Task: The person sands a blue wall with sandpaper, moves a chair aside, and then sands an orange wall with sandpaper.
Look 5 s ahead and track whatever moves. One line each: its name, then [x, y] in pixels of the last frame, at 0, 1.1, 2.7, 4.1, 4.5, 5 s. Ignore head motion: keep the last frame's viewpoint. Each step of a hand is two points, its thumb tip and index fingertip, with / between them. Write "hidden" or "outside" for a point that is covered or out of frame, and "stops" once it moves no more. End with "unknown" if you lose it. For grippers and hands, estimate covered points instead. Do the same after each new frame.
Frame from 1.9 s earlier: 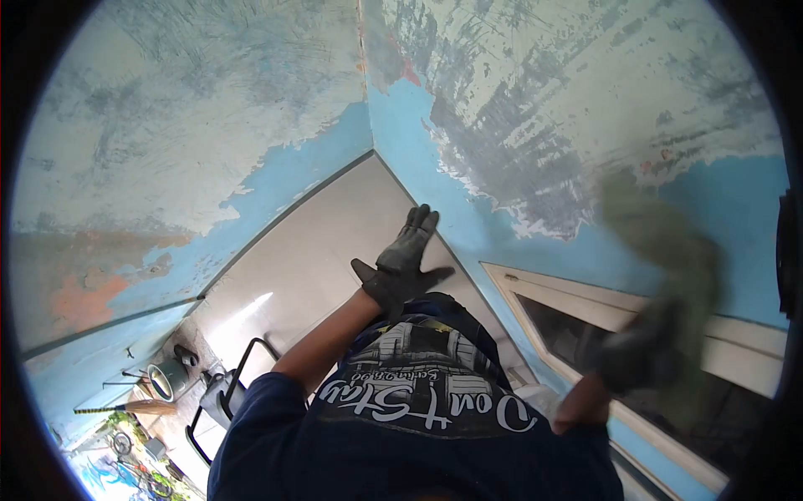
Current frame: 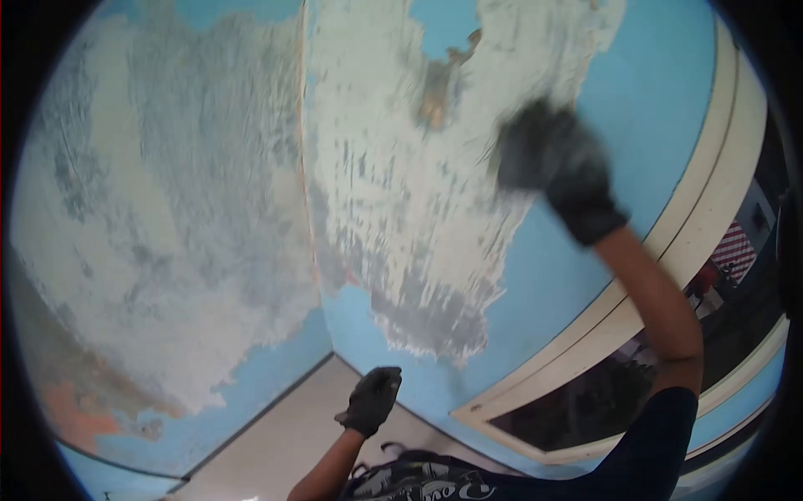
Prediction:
gray sandpaper sheet with green backing: [522, 153] outside outside [498, 52] hidden hidden
left hand: [396, 381]/[397, 374] [457, 332]/[457, 319] [494, 347]/[470, 311] [497, 89]/[486, 39] outside unknown
right hand: [500, 207]/[498, 187] outside outside [745, 166]/[755, 132] [737, 204]/[747, 169] [732, 211]/[739, 172]

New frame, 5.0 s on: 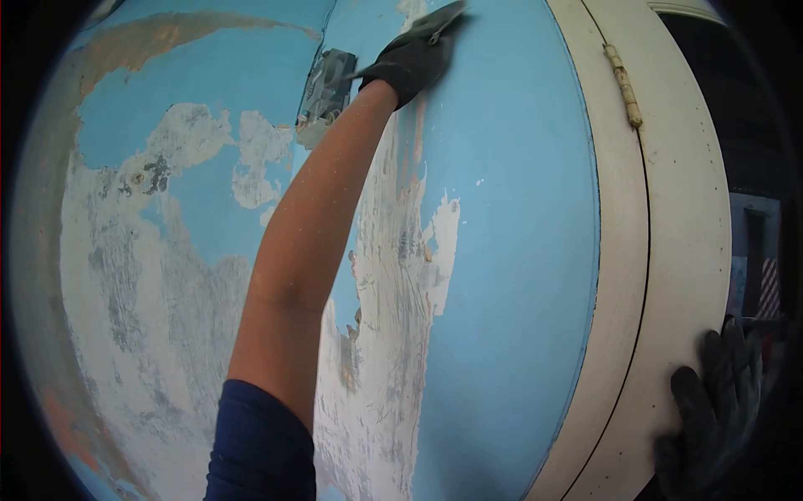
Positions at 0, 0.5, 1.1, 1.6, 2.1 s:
gray sandpaper sheet with green backing: [437, 21] [395, 47] [392, 98] [410, 268] [362, 336]
left hand: [440, 38]/[424, 38] [419, 63]/[411, 48] [423, 126]/[440, 92] [398, 296]/[395, 253] [375, 360]/[353, 326]

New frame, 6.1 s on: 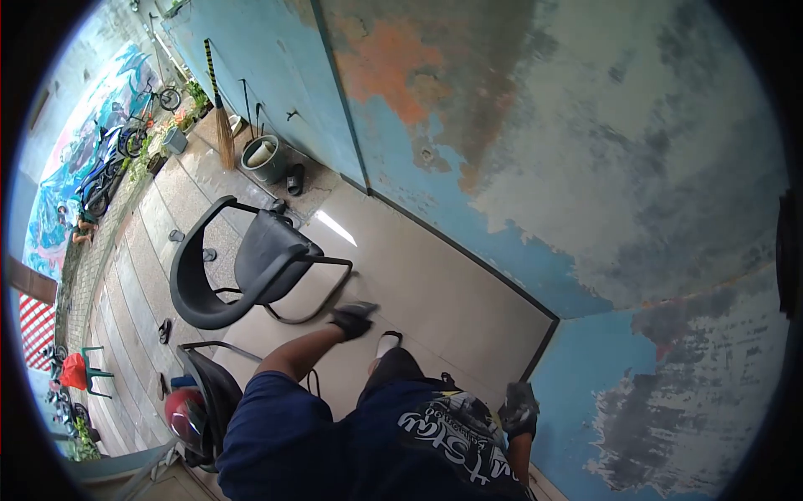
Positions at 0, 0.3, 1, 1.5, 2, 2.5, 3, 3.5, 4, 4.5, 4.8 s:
gray sandpaper sheet with green backing: [519, 398] [506, 391] [469, 369] [478, 371] [503, 404] [538, 440] [539, 430] [564, 419] [573, 410] [566, 403] [630, 301]
black armchair with curved backrest: [251, 263] [240, 242] [240, 243] [261, 251] [310, 278] [372, 316] [375, 321] [412, 348] [434, 372] [430, 374] [450, 363]
left hand: [372, 324]/[375, 304] [270, 285]/[256, 269] [277, 280]/[273, 272] [302, 287]/[297, 279] [351, 315]/[343, 304] [404, 354]/[394, 340] [406, 376]/[395, 359] [440, 395]/[431, 383] [474, 412]/[464, 411] [453, 392]/[446, 390] [382, 354]/[366, 340]
right hand: [507, 398]/[512, 383] [468, 407]/[470, 405] [480, 368]/[474, 367] [484, 368]/[480, 364] [497, 404]/[494, 402] [532, 443]/[533, 441] [536, 431]/[532, 431] [566, 424]/[566, 423] [581, 413]/[575, 413] [561, 399]/[564, 400] [633, 315]/[631, 308]

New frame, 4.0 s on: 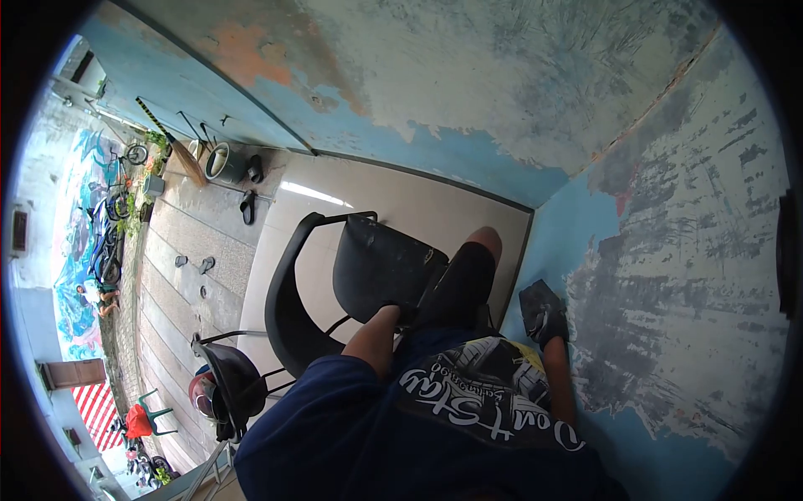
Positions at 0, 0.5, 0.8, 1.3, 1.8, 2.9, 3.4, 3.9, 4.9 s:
gray sandpaper sheet with green backing: [538, 302] [529, 295] [521, 142] outside hidden hidden hidden hidden hidden
black armchair with curved backrest: [355, 283] [343, 284] [368, 271] [303, 205] hidden hidden hidden hidden hidden
left hand: [416, 320]/[412, 322] [378, 299]/[379, 301] [305, 278]/[292, 270] [266, 229]/[266, 206] unknown
right hand: [547, 303]/[542, 305] [521, 291]/[525, 291] [527, 155]/[532, 150] outside unknown

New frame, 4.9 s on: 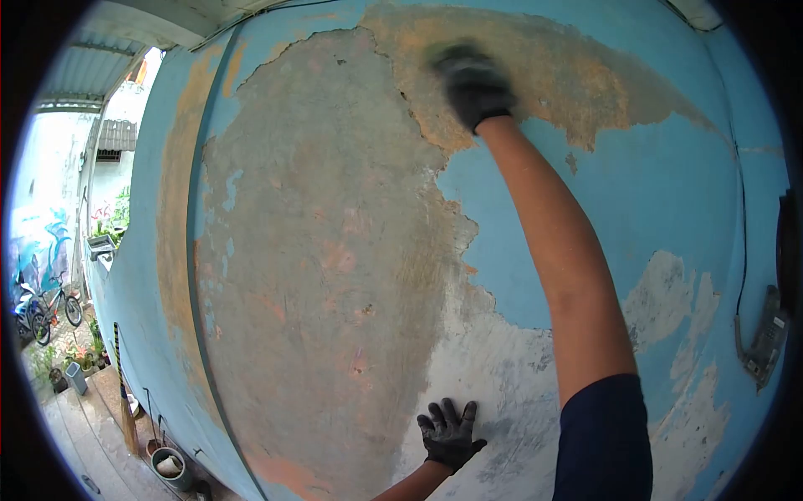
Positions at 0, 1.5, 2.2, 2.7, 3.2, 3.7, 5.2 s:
gray sandpaper sheet with green backing: [454, 59] [496, 43] [638, 84] [681, 116] [689, 121] [678, 111] [525, 99]
left hand: [485, 441]/[470, 404] [480, 444]/[470, 407] [482, 444]/[461, 404] [478, 446]/[457, 401] [485, 447]/[450, 402] [479, 446]/[452, 401] [483, 440]/[466, 402]
right hand: [456, 66]/[455, 60] [475, 64]/[476, 48] [623, 88]/[623, 80] [674, 120]/[673, 108] [680, 119]/[685, 110] [651, 100]/[653, 82] [610, 85]/[542, 66]

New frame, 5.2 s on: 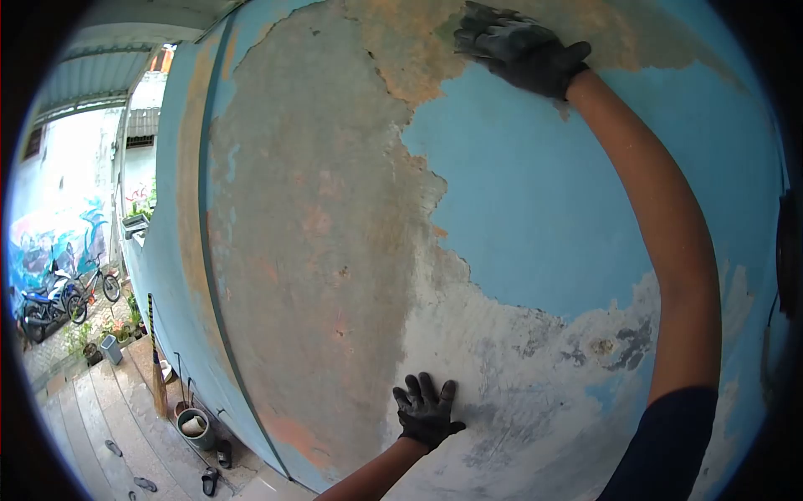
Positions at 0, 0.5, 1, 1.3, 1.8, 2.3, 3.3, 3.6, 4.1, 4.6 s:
gray sandpaper sheet with green backing: [479, 34] [465, 17] [513, 25] [459, 81] [563, 22] [686, 86] [712, 147] [698, 142] [741, 196] [767, 238]
right hand: [590, 7]/outside [427, 67]/[413, 24] [526, 44]/[520, 20] [494, 74]/[468, 48] [513, 51]/[508, 28] [674, 96]/[675, 81] [706, 163]/[712, 139] [694, 167]/[698, 145] [737, 207]/[740, 188] [753, 235]/[758, 226]

